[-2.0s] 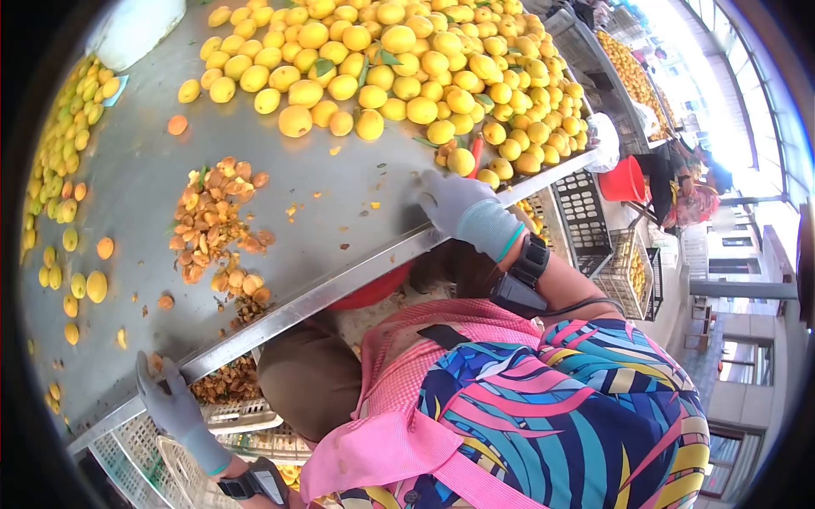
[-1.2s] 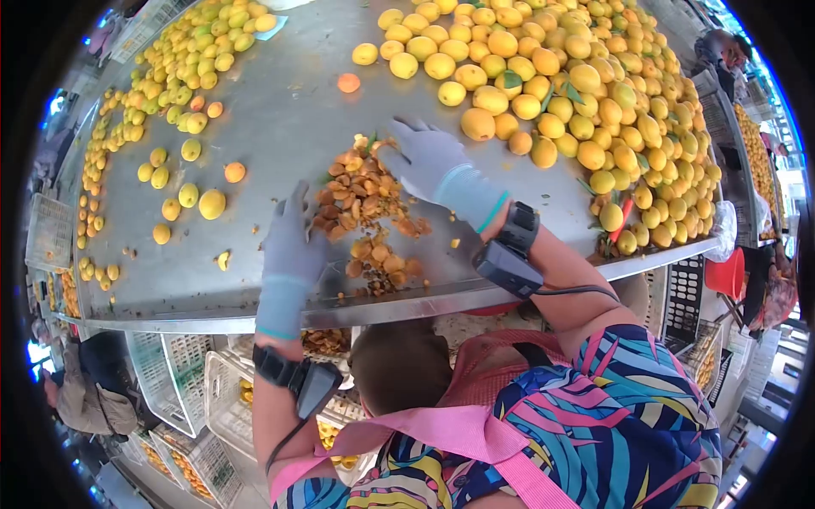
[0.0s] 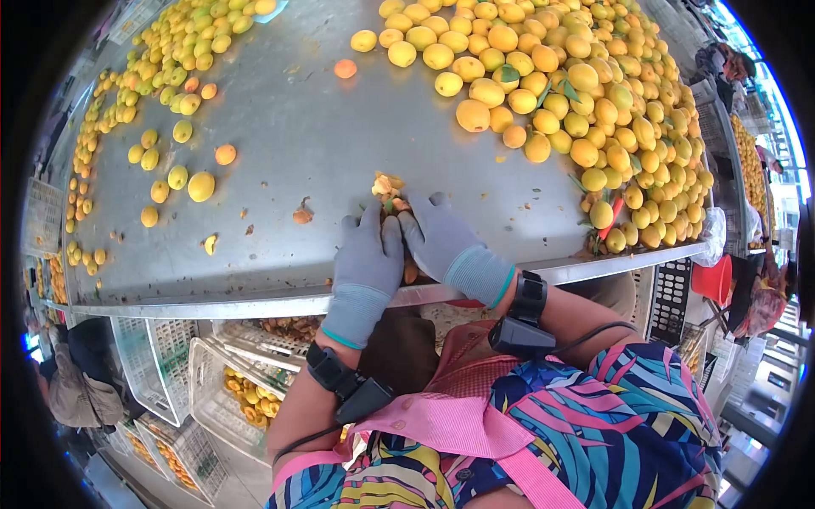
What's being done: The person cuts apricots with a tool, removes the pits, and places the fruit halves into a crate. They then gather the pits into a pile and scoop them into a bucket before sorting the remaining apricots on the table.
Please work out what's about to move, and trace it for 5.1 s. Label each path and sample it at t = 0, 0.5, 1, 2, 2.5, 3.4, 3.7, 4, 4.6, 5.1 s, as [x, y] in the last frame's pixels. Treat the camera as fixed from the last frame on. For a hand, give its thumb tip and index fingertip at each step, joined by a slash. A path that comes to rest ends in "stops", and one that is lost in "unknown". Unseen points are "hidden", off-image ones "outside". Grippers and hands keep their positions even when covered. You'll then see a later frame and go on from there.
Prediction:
pile of apricot pits and scraps: [393, 210] [393, 158] [247, 337] hidden hidden hidden hidden hidden hidden hidden
handful of apricot pits and scraps: hidden hidden [394, 270] [370, 208] [386, 200] [395, 209] [399, 233] [404, 241] [406, 259] [393, 222]
left hand: [394, 226]/[375, 210] [366, 185]/[359, 172] [237, 367]/[226, 350] [356, 274]/[347, 194] [368, 238]/[351, 170] [366, 206]/[364, 163] [354, 250]/[362, 203] [369, 257]/[383, 203] [393, 275]/[396, 235] [396, 216]/[392, 207]
right hand: [401, 224]/[411, 207] [386, 201]/[382, 174] [263, 374]/[246, 334] [381, 209]/[365, 144] [417, 220]/[402, 163] [415, 183]/[411, 163] [436, 230]/[422, 201] [432, 238]/[424, 208] [419, 265]/[418, 249] [393, 230]/[383, 235]

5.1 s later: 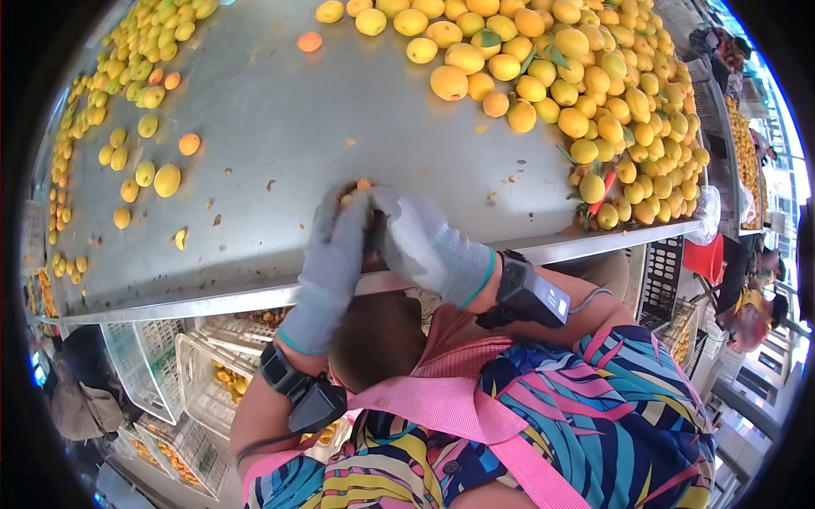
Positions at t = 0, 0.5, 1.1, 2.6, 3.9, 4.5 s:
handful of apricot pits and scraps: [359, 204] [284, 229] hidden hidden hidden hidden
small clump of apricot scraps: hidden [339, 232] [333, 217] [335, 240] hidden hidden
left hand: [363, 196]/[360, 186] [242, 220]/[261, 201] [220, 362]/[225, 346] [326, 259]/[318, 216] [228, 351]/[208, 336] [325, 252]/[323, 236]
right hand: [361, 211]/[352, 217] [344, 219]/[327, 157] [351, 230]/[342, 187] [352, 245]/[347, 236] [310, 220]/[296, 197] [356, 245]/[347, 231]

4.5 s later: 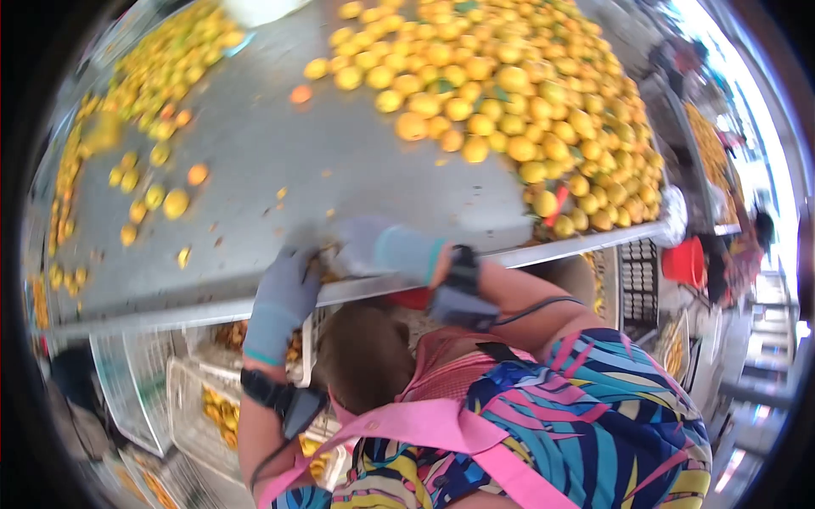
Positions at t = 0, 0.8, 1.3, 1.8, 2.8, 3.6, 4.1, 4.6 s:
left hand: [312, 266]/[310, 254] [262, 360]/[255, 338] [319, 355]/[302, 323] [425, 252]/[412, 227] [408, 247]/[390, 220] [380, 427]/[359, 403] [246, 437]/[224, 428] [361, 255]/[349, 230]
right hand: [337, 258]/[330, 248] [328, 310]/[296, 289] [553, 290]/[540, 267] [571, 224]/[567, 199] [512, 195]/[511, 162] [470, 386]/[451, 352] [507, 301]/[505, 269] [588, 177]/[586, 151]

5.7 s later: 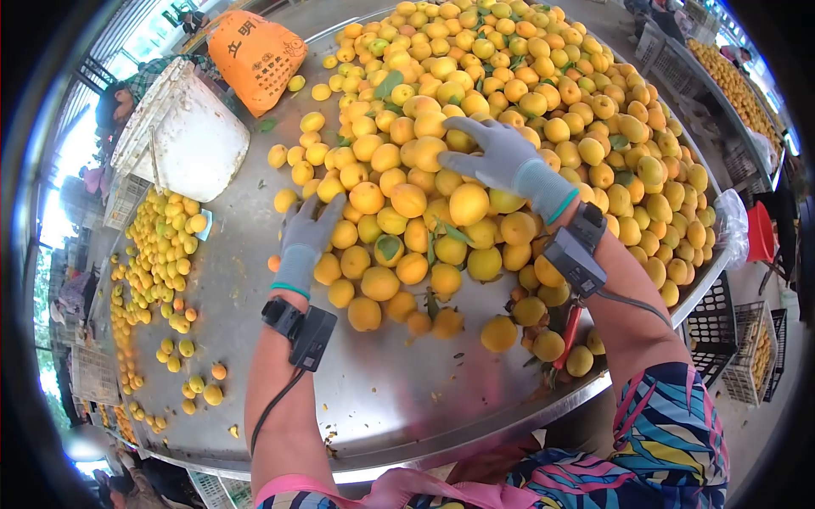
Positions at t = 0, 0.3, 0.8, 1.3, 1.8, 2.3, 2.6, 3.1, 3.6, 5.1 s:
bunch of whole yellow apricots: [407, 223] [409, 265] [427, 340] [436, 293] [441, 313] [405, 341] stops
yellow apricot: hidden hidden hidden hidden hidden [304, 443] [304, 443] [304, 443] [304, 443] [406, 479]
left hand: [336, 201]/[315, 197] [361, 233]/[343, 224] [300, 261]/[294, 239] [361, 180]/[348, 163] [385, 240]/[380, 228] [338, 406]/[330, 384] [309, 439]/[294, 427] [255, 402]/[229, 389] [258, 397]/[242, 390] [389, 501]/[399, 472]
right hand: [445, 161]/[454, 123] [416, 230]/[414, 183] [471, 156]/[465, 144] [436, 147]/[452, 116] [435, 244]/[432, 198] [625, 303]/[619, 282] [604, 323]/[600, 304] [594, 332]/[602, 304] [585, 356]/[603, 323] [568, 319]/[586, 297]

